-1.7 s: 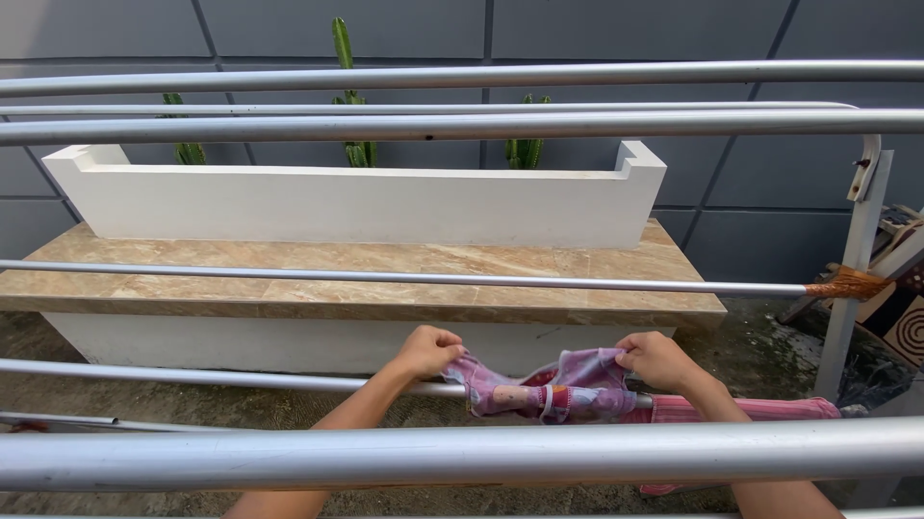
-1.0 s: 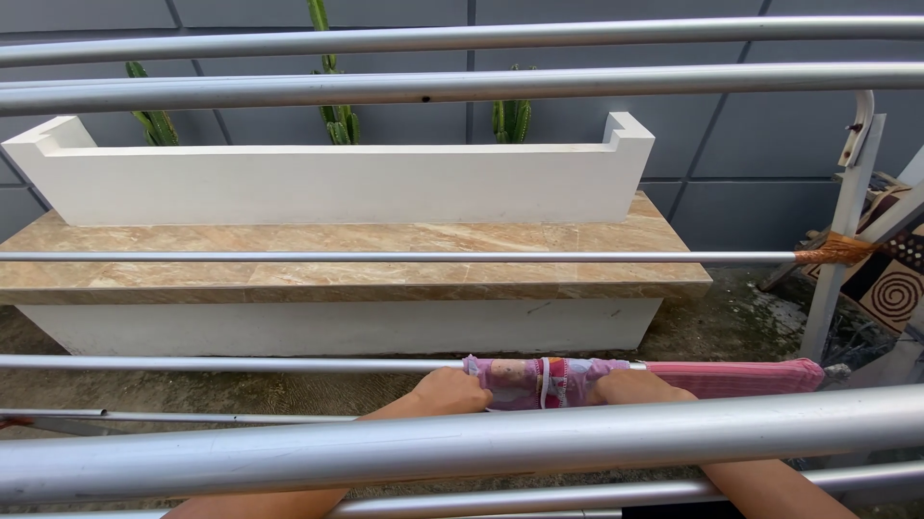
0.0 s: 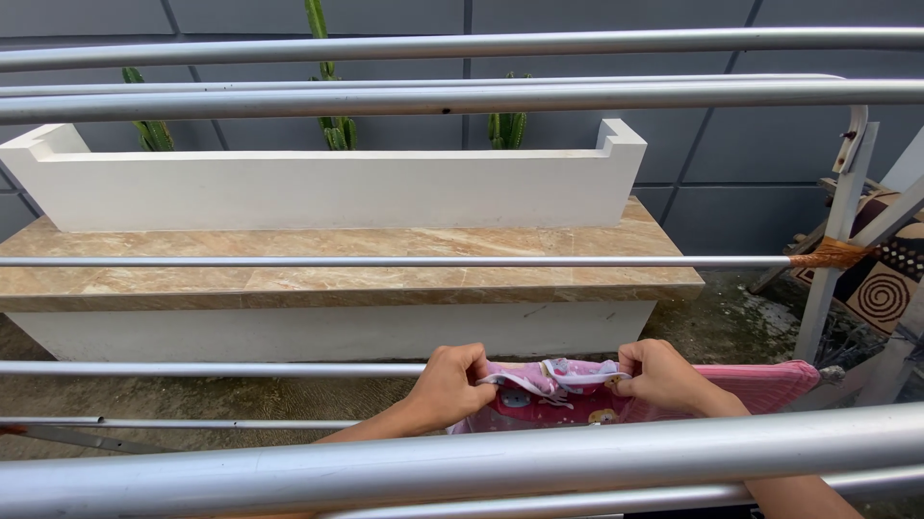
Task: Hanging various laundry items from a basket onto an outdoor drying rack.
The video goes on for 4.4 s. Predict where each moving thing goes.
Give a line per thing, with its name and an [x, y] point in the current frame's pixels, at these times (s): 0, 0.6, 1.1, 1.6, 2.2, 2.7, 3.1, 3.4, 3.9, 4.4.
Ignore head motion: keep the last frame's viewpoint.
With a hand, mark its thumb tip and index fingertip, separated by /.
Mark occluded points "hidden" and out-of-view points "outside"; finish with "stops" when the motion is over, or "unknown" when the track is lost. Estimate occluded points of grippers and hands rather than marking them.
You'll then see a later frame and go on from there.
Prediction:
pink-purple patterned child's garment: [552, 395] [541, 355] [550, 330] [551, 377] [549, 390] [553, 383] [548, 398] [548, 399] [555, 380] [573, 392]
left hand: [491, 391]/[481, 387] [459, 318]/[457, 314] [466, 286]/[486, 286] [475, 432]/[466, 422] [478, 368]/[459, 369] [464, 367]/[459, 363] [471, 375]/[446, 371] [472, 371]/[459, 372] [475, 336]/[472, 337] [487, 363]/[488, 335]
right hand: [618, 391]/[632, 386] [641, 312]/[647, 312] [660, 292]/[652, 291] [636, 416]/[639, 425] [631, 374]/[629, 367] [638, 349]/[643, 356] [636, 383]/[640, 380] [637, 382]/[643, 379] [647, 344]/[648, 350] [661, 365]/[654, 349]

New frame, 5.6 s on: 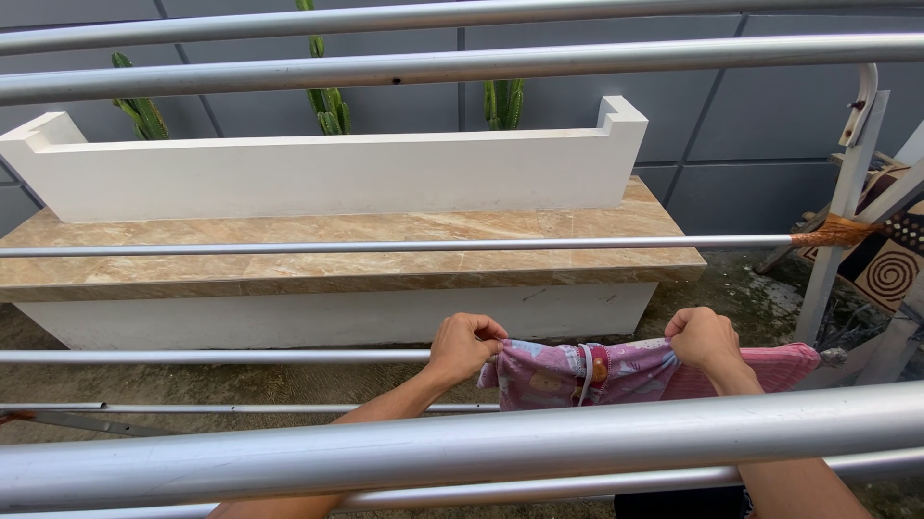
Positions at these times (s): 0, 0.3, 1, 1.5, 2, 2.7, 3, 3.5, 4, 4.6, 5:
pink-purple patterned child's garment: [583, 373] [588, 375] [577, 365] [575, 403] [562, 385] [559, 366] [559, 366] hidden hidden hidden hidden
left hand: [501, 345]/[504, 338] [504, 349]/[508, 337] [495, 365]/[500, 359] [506, 374]/[498, 363] [484, 371]/[483, 344] [290, 381]/[267, 342] outside outside unknown
right hand: [681, 342]/[670, 336] [685, 349]/[675, 347] [640, 366]/[631, 344] [623, 356]/[620, 348] [562, 340]/[565, 322] [329, 368]/[327, 322] [73, 494]/[62, 433] outside unknown

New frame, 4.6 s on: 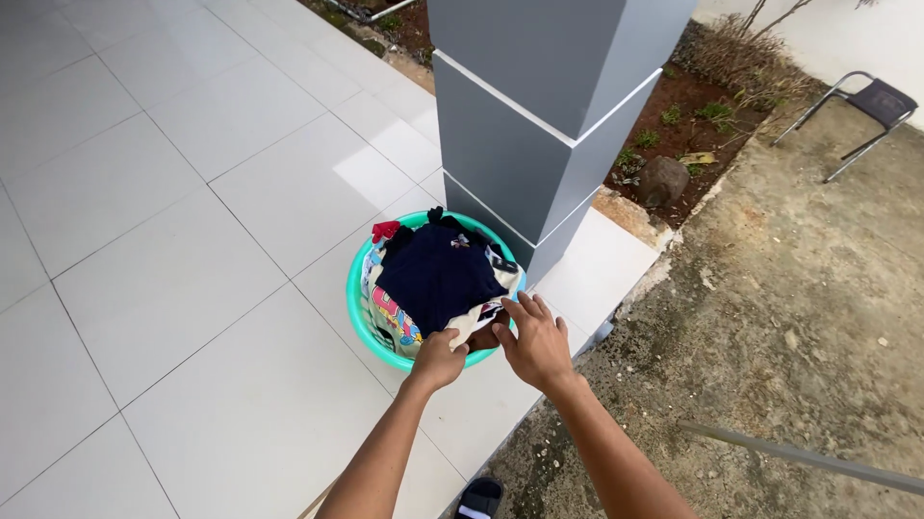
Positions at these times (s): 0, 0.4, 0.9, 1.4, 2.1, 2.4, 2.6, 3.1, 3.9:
navy shorts with white stitching: [437, 274] [445, 274] [454, 267] [542, 382] [716, 493] outside outside outside outside
left hand: [464, 345]/[455, 330] [441, 315]/[421, 313] [448, 294]/[440, 294] [553, 337]/[552, 345] [696, 477]/[690, 465] outside outside outside outside
right hand: [497, 328]/[507, 299] [477, 305]/[487, 284] [473, 286]/[480, 276] [570, 320]/[552, 346] outside outside outside outside outside

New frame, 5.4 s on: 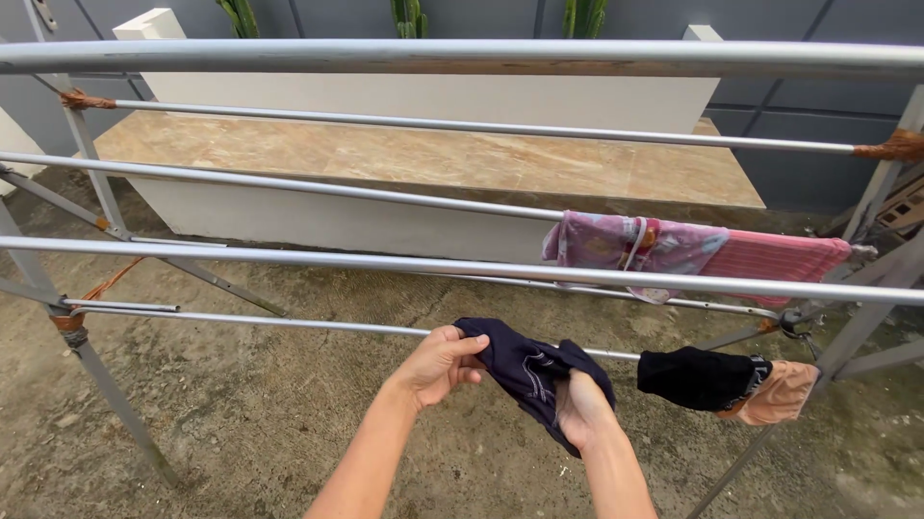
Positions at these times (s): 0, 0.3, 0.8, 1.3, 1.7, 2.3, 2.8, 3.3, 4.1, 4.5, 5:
navy shorts with white stitching: [531, 375] [515, 379] [493, 389] [507, 391] [501, 392] [551, 401] [564, 417] [557, 397] [545, 451] [546, 460] [572, 401]
left hand: [483, 336]/[489, 339] [440, 309]/[448, 309] [476, 391]/[491, 349] [463, 341]/[469, 340] [523, 350]/[533, 360] [526, 360]/[517, 367] [520, 379]/[509, 352] [531, 376]/[520, 361] [535, 441]/[553, 393] [493, 465]/[499, 442] [489, 348]/[524, 364]
right hand: [570, 354]/[555, 350] [565, 368]/[542, 364] [472, 353]/[474, 347] [587, 364]/[590, 337] [553, 394]/[567, 347] [606, 400]/[607, 388] [655, 397]/[641, 396] [633, 410]/[642, 404] [567, 424]/[573, 425] [594, 446]/[600, 447] [648, 375]/[636, 372]

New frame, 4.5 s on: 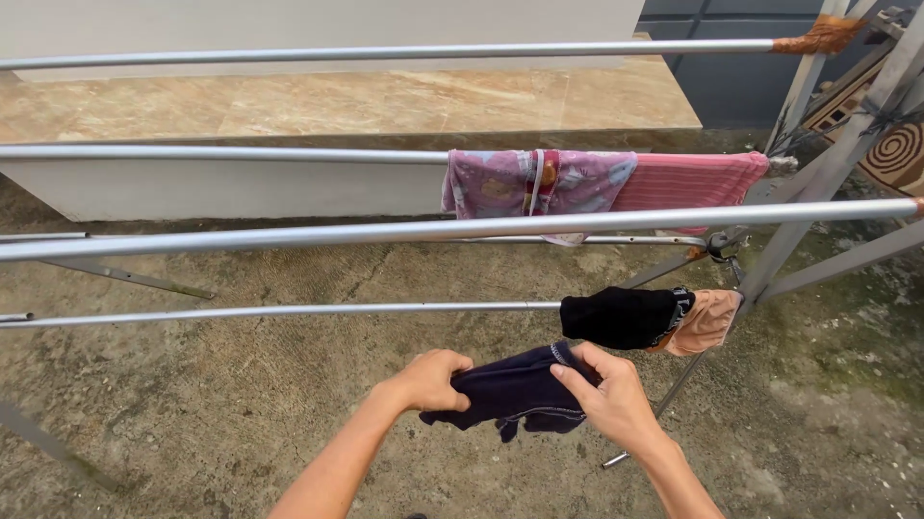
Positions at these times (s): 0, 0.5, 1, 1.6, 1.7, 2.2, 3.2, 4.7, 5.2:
navy shorts with white stitching: [513, 392] [533, 329] [516, 310] [518, 307] [516, 307] [513, 314] [511, 305] [524, 288] [525, 290]
left hand: [462, 407]/[465, 384] [441, 291]/[482, 301] [474, 297]/[465, 274] [475, 297]/[455, 268] [472, 297]/[453, 265] [475, 314]/[464, 309] [465, 316]/[472, 281] [483, 306]/[461, 274] [477, 311]/[465, 297]
right hand: [557, 370]/[563, 369] [606, 292]/[594, 293] [571, 283]/[574, 271] [570, 284]/[579, 265] [571, 283]/[576, 265] [555, 304]/[553, 299] [560, 305]/[549, 286] [544, 306]/[555, 293] [542, 310]/[550, 308]

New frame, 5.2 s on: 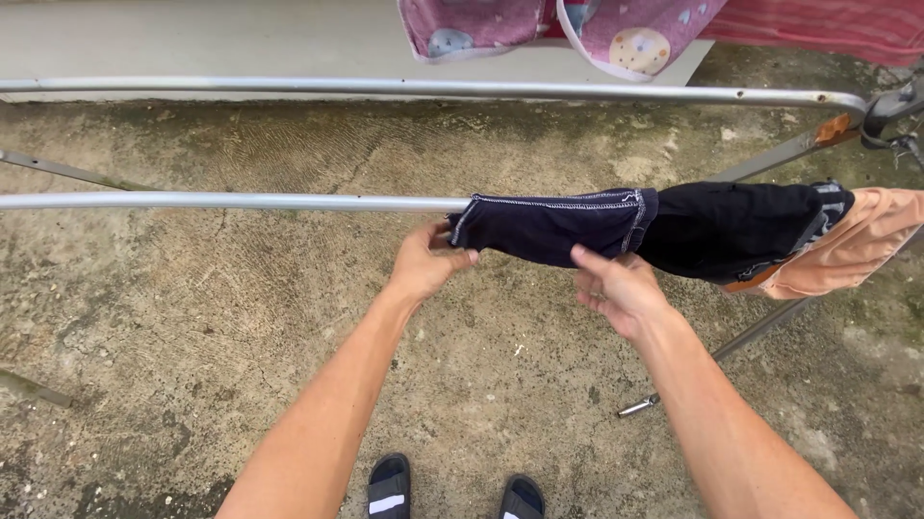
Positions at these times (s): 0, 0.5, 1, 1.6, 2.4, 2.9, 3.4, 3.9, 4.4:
navy shorts with white stitching: [552, 226] [544, 240] [528, 241] [545, 252] [523, 245] [667, 267] [667, 267] hidden hidden
left hand: [473, 253]/[455, 228] [476, 235]/[452, 231] [459, 217]/[450, 231] [460, 226]/[463, 216] [458, 252]/[468, 206] [377, 289]/[357, 189] outside unknown
right hand: [574, 257]/[586, 251] [610, 233]/[622, 237] [603, 211]/[604, 241] [623, 219]/[627, 219] [582, 250]/[576, 215] [493, 265]/[488, 204] [92, 396]/[47, 270] unknown

